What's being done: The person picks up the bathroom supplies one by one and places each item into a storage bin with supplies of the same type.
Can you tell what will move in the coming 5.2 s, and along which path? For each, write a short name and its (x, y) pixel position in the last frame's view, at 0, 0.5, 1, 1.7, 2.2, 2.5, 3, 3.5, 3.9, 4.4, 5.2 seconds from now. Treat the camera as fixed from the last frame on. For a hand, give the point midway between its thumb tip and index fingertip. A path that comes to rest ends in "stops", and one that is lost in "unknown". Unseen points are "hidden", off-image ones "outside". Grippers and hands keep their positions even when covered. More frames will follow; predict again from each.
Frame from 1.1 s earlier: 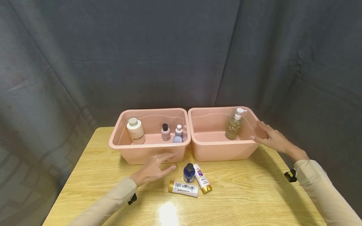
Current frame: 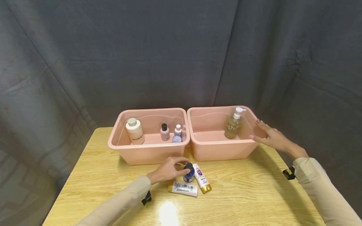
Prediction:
blue bottle with black cap: (188, 173) (189, 173) (189, 173) (190, 170) (192, 167) (194, 165) (196, 163) (198, 159) (201, 154) (205, 148) (210, 134)
left hand: (192, 168) (194, 170) (194, 170) (195, 165) (196, 162) (198, 159) (201, 155) (202, 151) (204, 146) (207, 138) (212, 123)

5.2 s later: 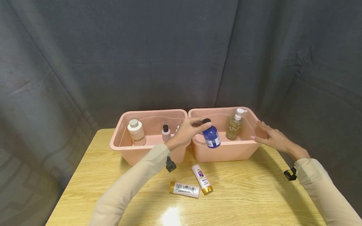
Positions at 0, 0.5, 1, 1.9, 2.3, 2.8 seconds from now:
blue bottle with black cap: (210, 134) (210, 130) (207, 124) (204, 121) (202, 120) (201, 119)
left hand: (213, 124) (212, 120) (209, 114) (207, 112) (205, 112) (203, 110)

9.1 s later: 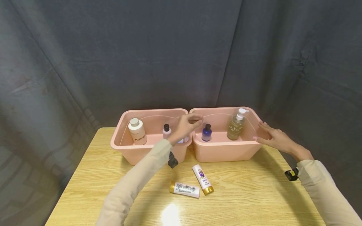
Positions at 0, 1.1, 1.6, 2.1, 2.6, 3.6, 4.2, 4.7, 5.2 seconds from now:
left hand: (205, 120) (201, 131) (199, 139) (196, 150) (195, 160) (185, 168) (182, 174) (181, 181) (180, 186)

